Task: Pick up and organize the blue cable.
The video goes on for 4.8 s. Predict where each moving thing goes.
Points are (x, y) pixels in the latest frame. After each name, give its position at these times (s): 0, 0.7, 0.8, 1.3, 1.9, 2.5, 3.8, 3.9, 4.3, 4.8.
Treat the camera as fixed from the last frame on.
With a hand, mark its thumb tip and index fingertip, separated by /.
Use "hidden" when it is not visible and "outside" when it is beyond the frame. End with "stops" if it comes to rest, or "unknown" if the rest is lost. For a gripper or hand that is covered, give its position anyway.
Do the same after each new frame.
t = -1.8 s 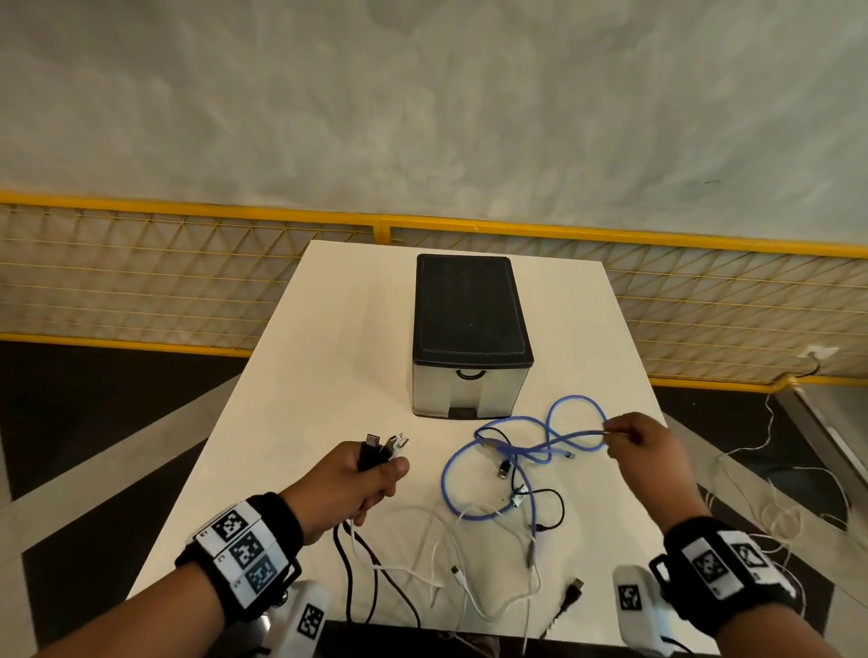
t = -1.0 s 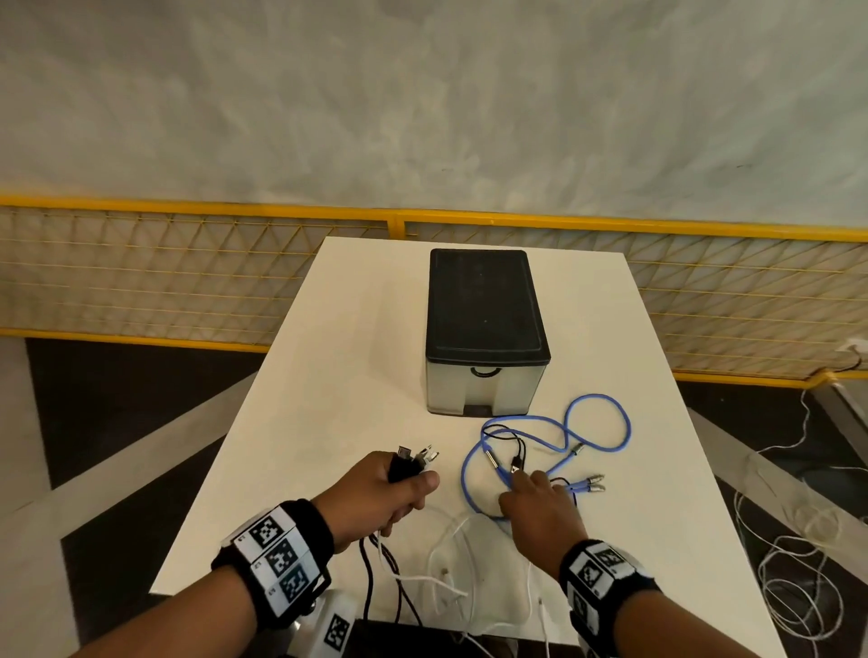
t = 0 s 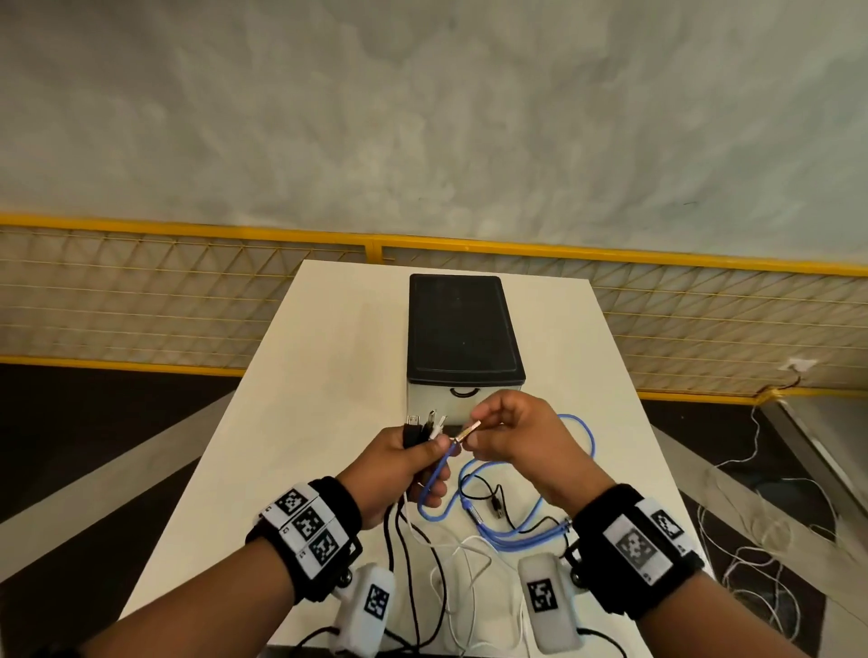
bunch of black and white cables: (416, 445) (390, 435) (394, 443) (301, 510) (429, 448) (385, 445) (421, 452) (414, 465) (355, 576) (412, 471)
blue cable: (502, 488) (513, 456) (515, 456) (450, 476) (441, 525) (469, 508) (430, 571) (426, 570) (434, 525) (422, 543)
short thin black cable: (499, 507) (499, 507) (499, 507) hidden hidden hidden (513, 451) (511, 445) (471, 415) (453, 427)
left hand: (445, 436)/(457, 454) (428, 417)/(408, 446) (438, 430)/(426, 457) (340, 499)/(307, 520) (464, 475)/(461, 465) (431, 458)/(411, 457) (456, 476)/(454, 465) (447, 495)/(444, 488) (367, 635)/(363, 616) (445, 498)/(438, 485)
right hand: (471, 444)/(474, 424) (464, 467)/(462, 513) (442, 474)/(437, 518) (529, 394)/(516, 393) (469, 419)/(438, 425) (481, 417)/(458, 414) (446, 439)/(417, 443) (446, 442)/(420, 448) (460, 435)/(448, 432) (442, 440)/(424, 447)

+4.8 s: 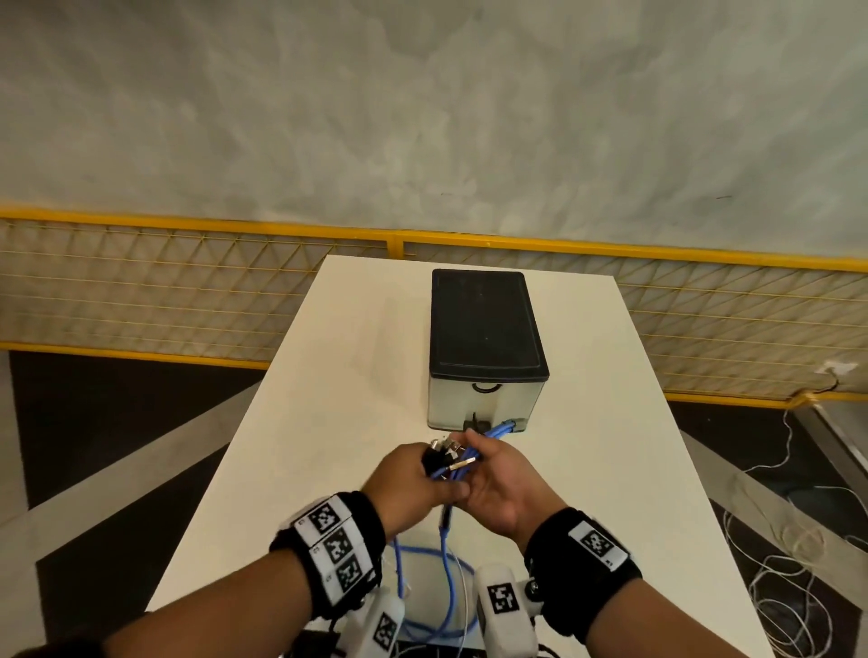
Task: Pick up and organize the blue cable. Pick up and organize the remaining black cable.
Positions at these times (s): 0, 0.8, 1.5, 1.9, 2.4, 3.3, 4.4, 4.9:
bunch of black and white cables: (435, 464) (366, 492) (365, 443) (378, 443) (372, 433) (439, 431) (380, 489) (462, 460)
blue cable: (445, 536) (407, 547) (425, 583) (386, 558) (380, 539) (446, 498) (357, 588) (431, 556)
short thin black cable: (477, 422) (425, 493) (459, 494) (433, 493) (447, 512) (482, 426) (477, 487) (490, 525)
left hand: (468, 492)/(461, 479) (399, 518)/(381, 513) (402, 421)/(396, 465) (415, 428)/(406, 473) (410, 419)/(423, 443) (473, 411)/(491, 419) (413, 487)/(384, 501) (496, 484)/(495, 477)
right hand: (465, 434)/(447, 441) (460, 474)/(456, 474) (494, 534)/(484, 529) (443, 473)/(434, 469) (442, 489)/(438, 487) (484, 435)/(474, 425) (550, 406)/(552, 412) (490, 418)/(471, 425)

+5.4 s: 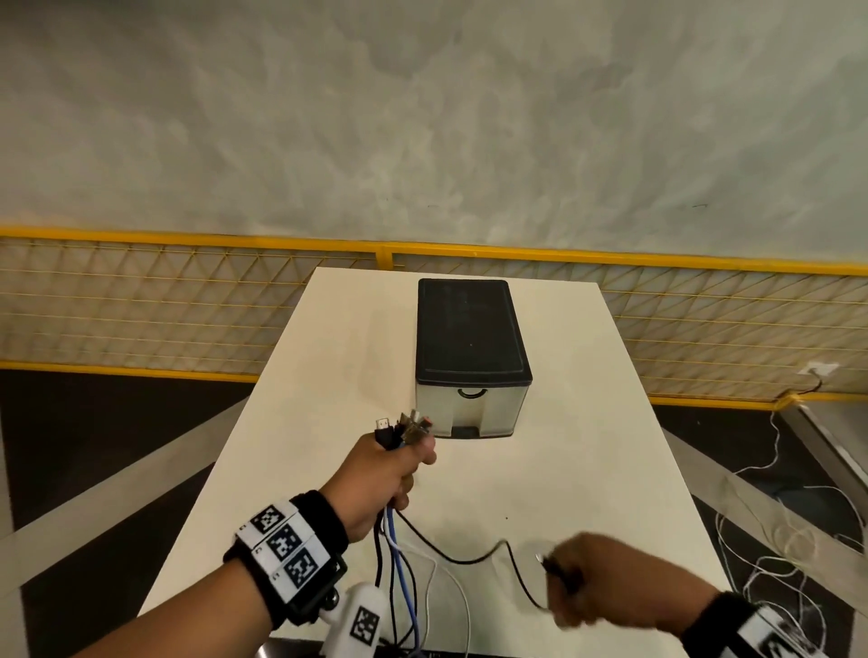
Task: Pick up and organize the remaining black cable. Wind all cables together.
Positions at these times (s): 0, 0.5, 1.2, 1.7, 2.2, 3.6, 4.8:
bunch of black and white cables: (392, 448) (442, 445) (418, 399) (398, 383) (397, 435) (429, 466) (437, 424)
blue cable: (397, 556) (440, 546) (422, 404) (401, 386) (426, 484) (457, 470) (450, 393)
short thin black cable: (481, 556) (475, 511) (452, 537) (441, 554) hidden (477, 553) hidden
left hand: (428, 438)/(430, 456) (502, 446)/(499, 452) (491, 391)/(514, 408) (382, 276)/(404, 333) (439, 366)/(404, 423) (445, 487)/(446, 498) (482, 392)/(478, 423)
right hand: (572, 623)/(562, 630) (466, 543)/(462, 458) (407, 451)/(407, 457) (420, 478)/(429, 505) (437, 491)/(453, 493) (458, 497)/(457, 460) (456, 427)/(447, 417)

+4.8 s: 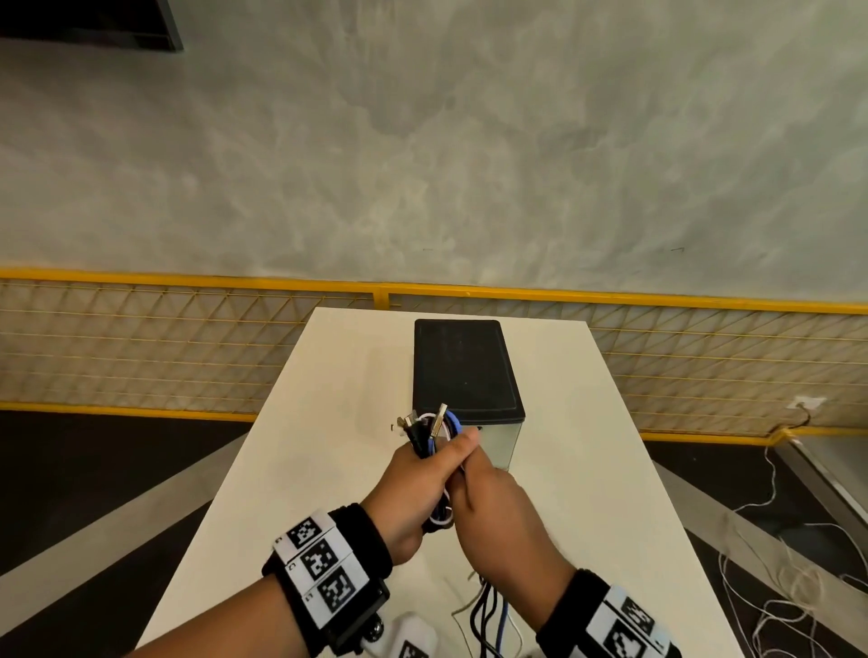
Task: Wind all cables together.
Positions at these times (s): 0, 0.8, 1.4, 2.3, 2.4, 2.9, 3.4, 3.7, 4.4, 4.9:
bunch of black and white cables: (434, 461) (417, 463) (410, 506) (432, 518) (435, 517) (438, 514) (433, 511) (434, 514) (440, 474) (430, 469)
blue cable: (446, 431) (425, 470) (413, 513) (443, 521) (446, 517) (450, 512) (447, 509) (445, 508) (449, 463) (431, 454)
left hand: (476, 430)/(473, 459) (436, 413)/(450, 421) (457, 479)/(453, 501) (459, 538)/(447, 539) (458, 530)/(446, 531) (473, 534)/(464, 522) (466, 525)/(453, 491) (462, 530)/(465, 532) (461, 451)/(465, 463) (465, 444)/(465, 449)
right hand: (453, 464)/(444, 454) (421, 546)/(433, 527) (447, 580)/(470, 580) (455, 508)/(450, 511) (456, 504)/(444, 503) (456, 497)/(438, 496) (454, 495)/(441, 494) (448, 497)/(438, 481) (453, 508)/(444, 457) (422, 538)/(425, 435)

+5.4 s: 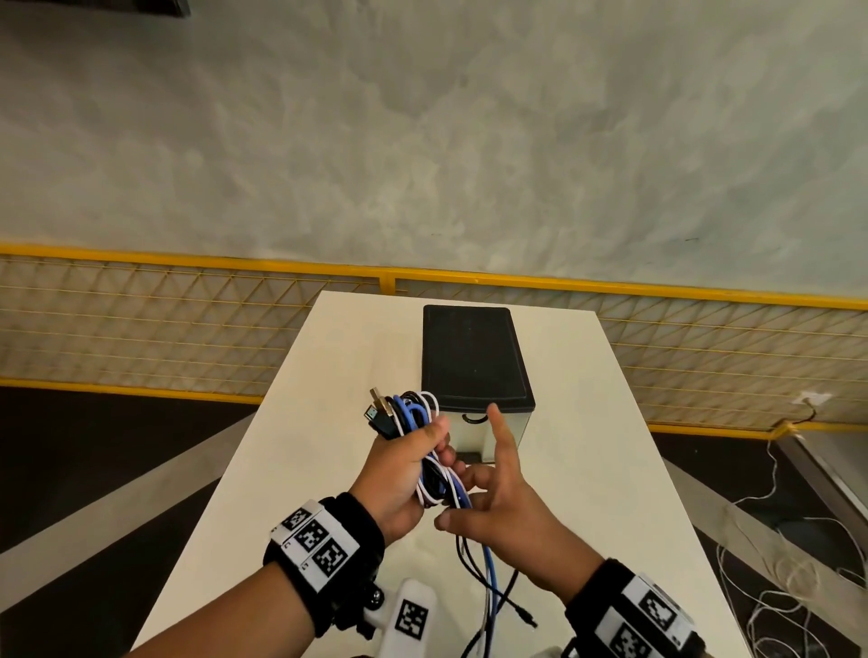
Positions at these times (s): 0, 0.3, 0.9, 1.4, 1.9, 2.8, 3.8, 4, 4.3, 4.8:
bunch of black and white cables: (422, 448) (437, 455) (416, 534) (434, 551) (414, 514) (444, 500) (444, 480) (437, 469) (418, 449) (417, 498)
blue cable: (427, 448) (442, 453) (430, 542) (442, 557) (420, 515) (456, 501) (451, 477) (445, 466) (426, 450) (425, 498)
left hand: (448, 421)/(443, 435) (478, 427)/(450, 445) (463, 543)/(443, 538) (460, 576)/(459, 564) (448, 515)/(433, 518) (484, 478)/(492, 476) (470, 488)/(478, 459) (463, 473)/(461, 462) (443, 452)/(441, 426) (454, 512)/(479, 483)
right hand: (441, 518)/(493, 401) (430, 544)/(434, 543) (472, 569)/(480, 551) (462, 558)/(459, 497) (463, 496)/(473, 508) (482, 432)/(419, 454) (478, 432)/(452, 409) (477, 438)/(476, 405) (427, 553)/(418, 532) (442, 618)/(433, 610)

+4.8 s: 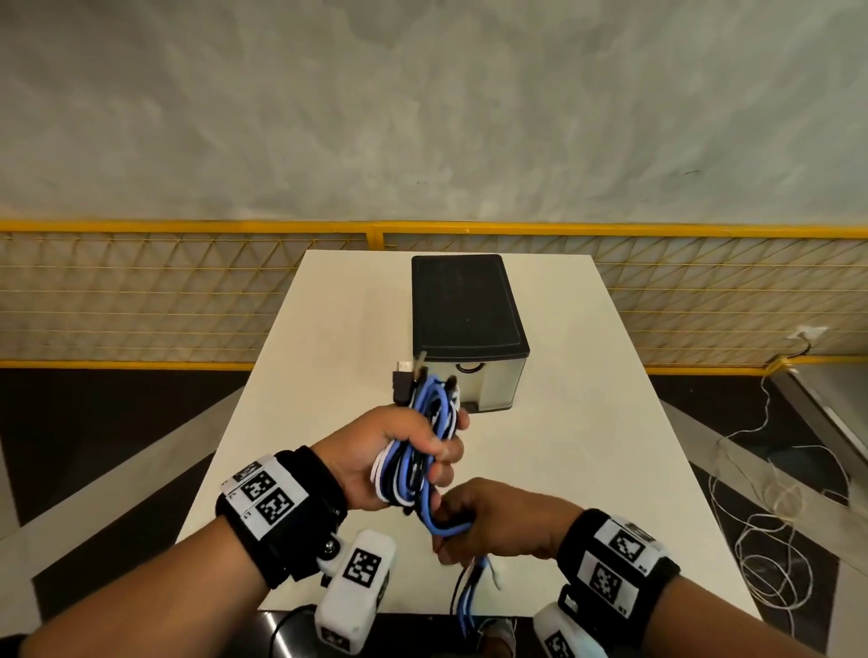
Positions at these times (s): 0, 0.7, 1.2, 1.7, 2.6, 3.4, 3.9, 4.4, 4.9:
bunch of black and white cables: (410, 445) (421, 479) (425, 471) (417, 448) (430, 435) (402, 394) (407, 492) (441, 491) (439, 485)
blue cable: (418, 445) (433, 483) (434, 472) (424, 451) (442, 438) (413, 398) (418, 498) (452, 494) (450, 488)
left hand: (444, 455)/(470, 427) (471, 473)/(471, 462) (462, 488)/(471, 463) (449, 455)/(451, 455) (470, 436)/(474, 413) (430, 389)/(427, 392) (433, 504)/(445, 497) (479, 500)/(490, 469) (476, 492)/(479, 476)
right hand: (441, 555)/(432, 549) (446, 455)/(460, 443) (460, 462)/(450, 418) (451, 439)/(449, 421) (470, 370)/(410, 394) (431, 493)/(426, 482) (466, 537)/(479, 519) (482, 485)/(469, 450) (471, 472)/(454, 401)

